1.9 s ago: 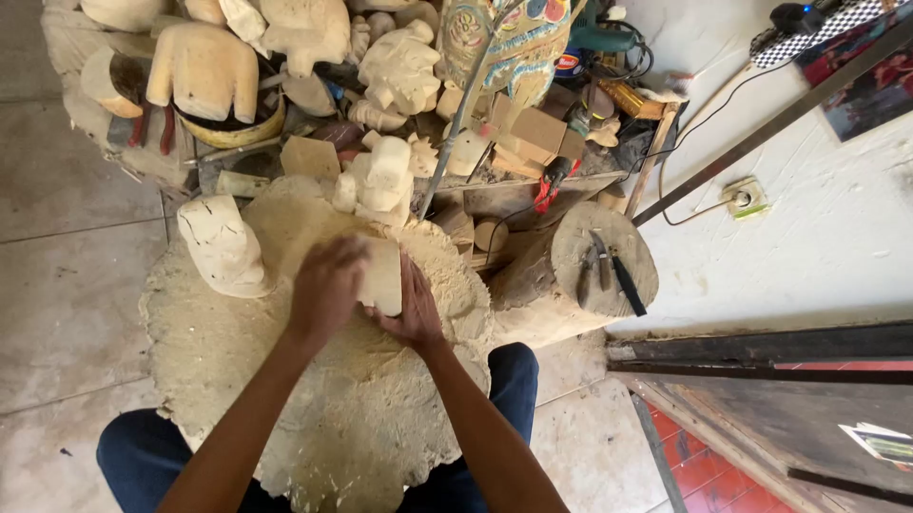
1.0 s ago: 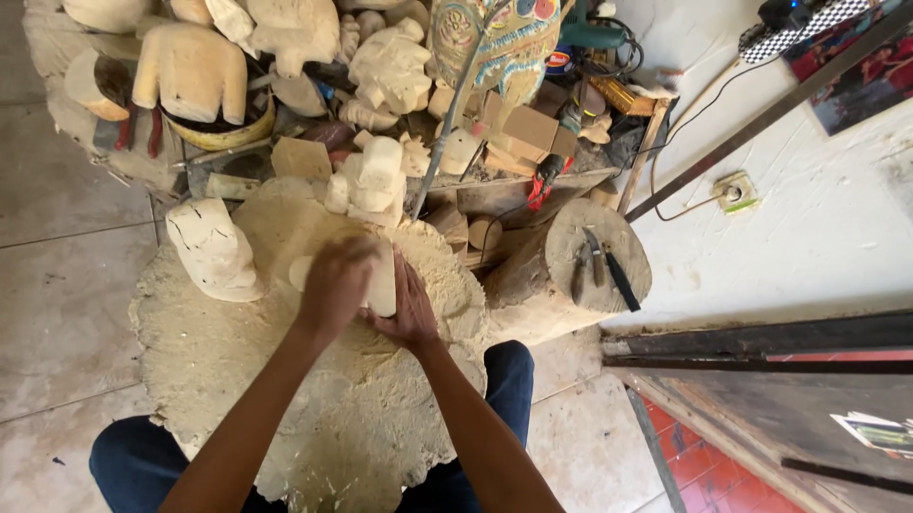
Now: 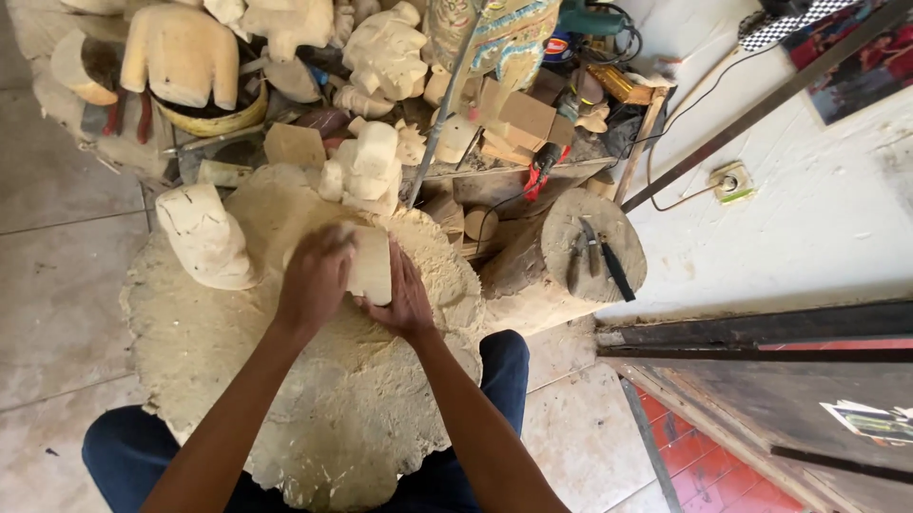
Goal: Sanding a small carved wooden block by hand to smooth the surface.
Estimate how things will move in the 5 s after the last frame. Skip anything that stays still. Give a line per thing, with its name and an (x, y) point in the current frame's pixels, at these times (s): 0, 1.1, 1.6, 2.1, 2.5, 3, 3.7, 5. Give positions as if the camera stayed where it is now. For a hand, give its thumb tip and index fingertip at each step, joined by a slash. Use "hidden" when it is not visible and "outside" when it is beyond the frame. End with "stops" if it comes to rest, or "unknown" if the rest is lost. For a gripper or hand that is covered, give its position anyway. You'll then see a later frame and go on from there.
left hand: (344, 250)/(353, 241) (330, 246)/(336, 234) (342, 248)/(351, 234) (361, 263)/(373, 252) (361, 253)/(372, 240) (369, 269)/(381, 255) (372, 267)/(384, 254) (384, 271)/(394, 258)

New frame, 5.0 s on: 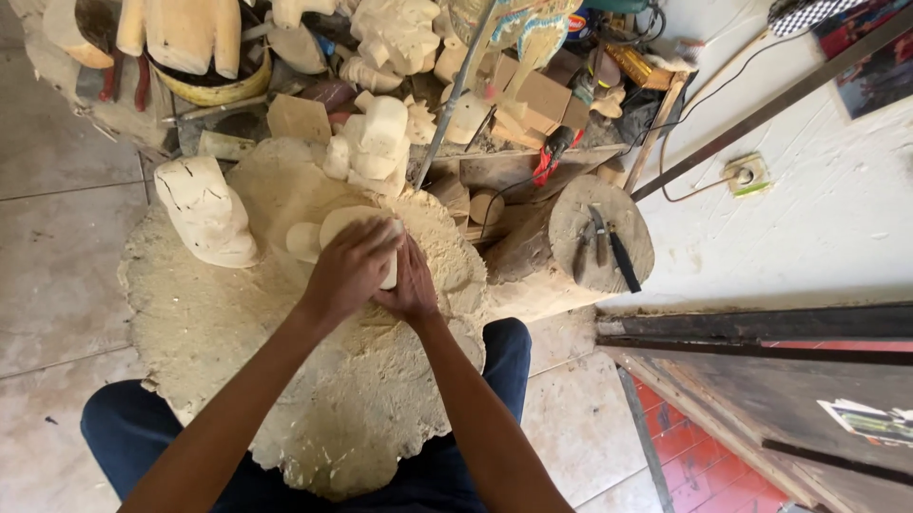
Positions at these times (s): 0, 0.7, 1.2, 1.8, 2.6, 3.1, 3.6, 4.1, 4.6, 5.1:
small carved wooden block: (357, 237) (364, 245) (366, 244) (363, 244) (373, 248) stops
small piece of sandpaper: hidden hidden hidden (340, 209) (367, 208) (367, 211) hidden hidden hidden hidden
left hand: (390, 256)/(401, 243) (340, 229)/(349, 219) (341, 224)/(353, 221) (339, 230)/(342, 220) (366, 215)/(364, 224) (361, 231)/(369, 218) (351, 249)/(358, 235) (350, 233)/(361, 231) (363, 229)/(369, 223) (359, 224)/(368, 218)

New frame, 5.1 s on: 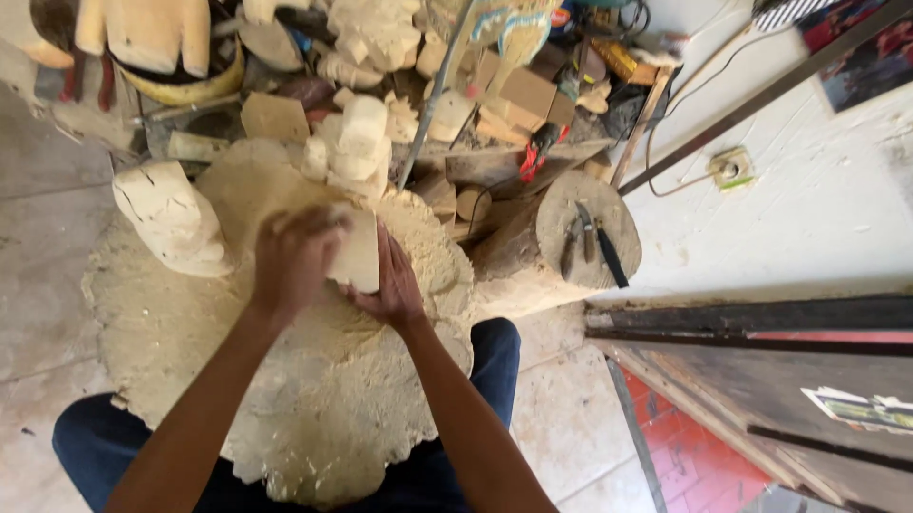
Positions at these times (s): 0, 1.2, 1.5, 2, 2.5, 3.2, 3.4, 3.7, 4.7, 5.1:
left hand: (337, 231)/(346, 224) (280, 262)/(289, 243) (340, 265)/(350, 244) (341, 231)/(345, 226) (353, 231)/(355, 228) (333, 259)/(340, 234) (331, 262)/(335, 240) (333, 257)/(341, 236) (332, 246)/(342, 222) (339, 242)/(347, 220)

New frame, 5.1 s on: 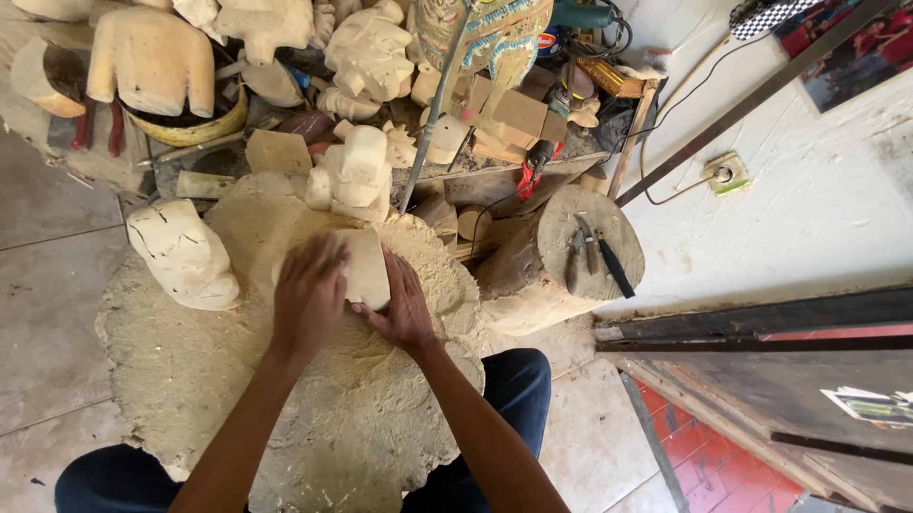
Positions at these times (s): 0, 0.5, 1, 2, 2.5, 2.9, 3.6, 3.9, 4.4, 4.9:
left hand: (344, 268)/(352, 246) (340, 269)/(351, 245) (362, 269)/(374, 252) (372, 267)/(379, 260) (374, 262)/(383, 247) (330, 237)/(339, 230) (345, 263)/(359, 236) (346, 255)/(352, 228) (347, 255)/(352, 235) (351, 253)/(360, 237)
right hand: (353, 310)/(383, 251) (356, 310)/(385, 253) (357, 307)/(385, 253) (352, 309)/(383, 252) (355, 309)/(384, 252) (360, 301)/(394, 246) (359, 297)/(395, 241) (369, 287)/(396, 237) (371, 288)/(396, 241) (363, 291)/(391, 240)

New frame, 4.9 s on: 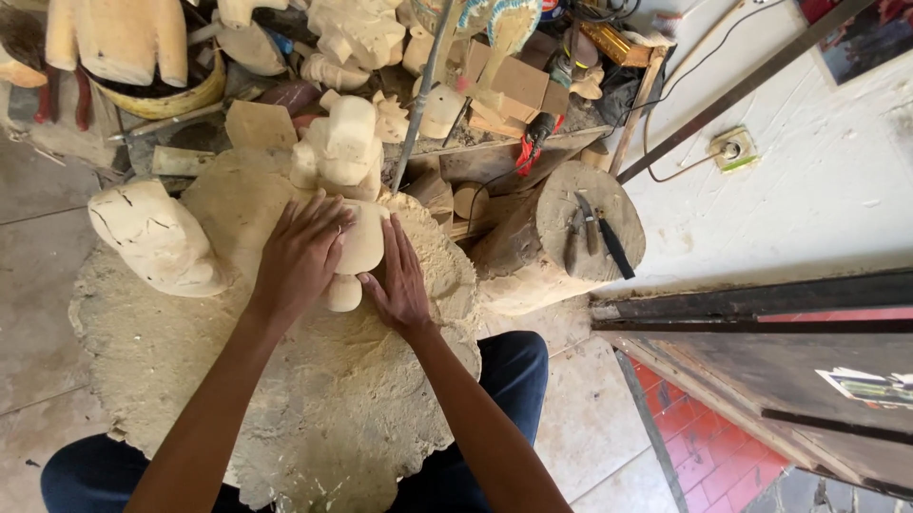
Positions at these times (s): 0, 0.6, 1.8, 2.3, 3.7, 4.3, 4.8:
left hand: (341, 236)/(352, 218) (342, 253)/(358, 228) (328, 245)/(338, 212) (339, 261)/(356, 238) (333, 241)/(346, 221) (353, 226)/(359, 211) (370, 253)/(381, 242)
right hand: (356, 276)/(384, 221) (325, 310)/(369, 241) (360, 281)/(389, 230) (361, 279)/(390, 232) (371, 276)/(388, 232) (370, 276)/(397, 231) (371, 275)/(397, 231)

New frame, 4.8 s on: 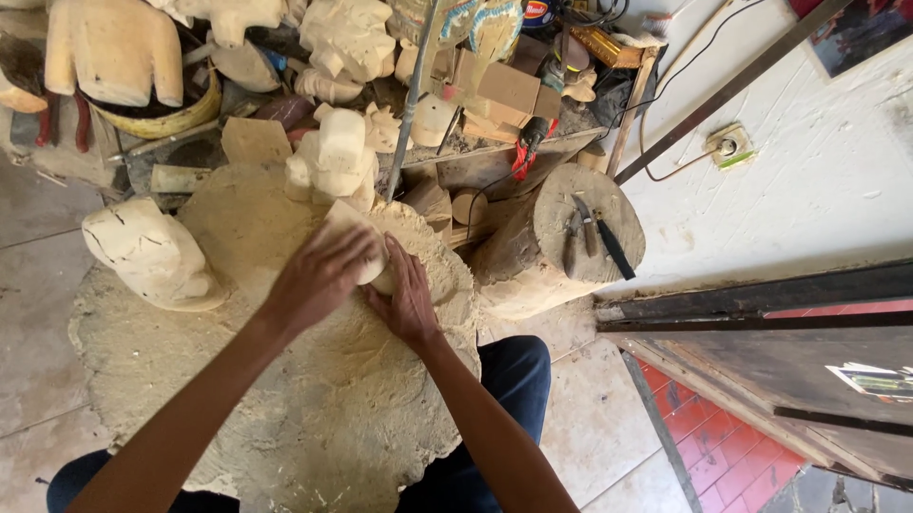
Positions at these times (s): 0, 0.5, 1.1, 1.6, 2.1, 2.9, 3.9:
small carved wooden block: (354, 242) (357, 249) (346, 243) (346, 254) (336, 291) (348, 295) (341, 297)
small piece of sandpaper: hidden (337, 224) (358, 273) (356, 271) (353, 268) (364, 301) (362, 291)
left hand: (360, 265)/(371, 253) (327, 258)/(341, 234) (361, 292)/(346, 261) (352, 287)/(313, 225) (352, 315)/(327, 244) (369, 315)/(347, 258) (366, 321)/(331, 255)
right hand: (363, 286)/(387, 241) (363, 286)/(385, 246) (368, 279)/(368, 259) (387, 255)/(372, 240) (356, 289)/(339, 270) (370, 308)/(355, 310) (366, 293)/(346, 286)

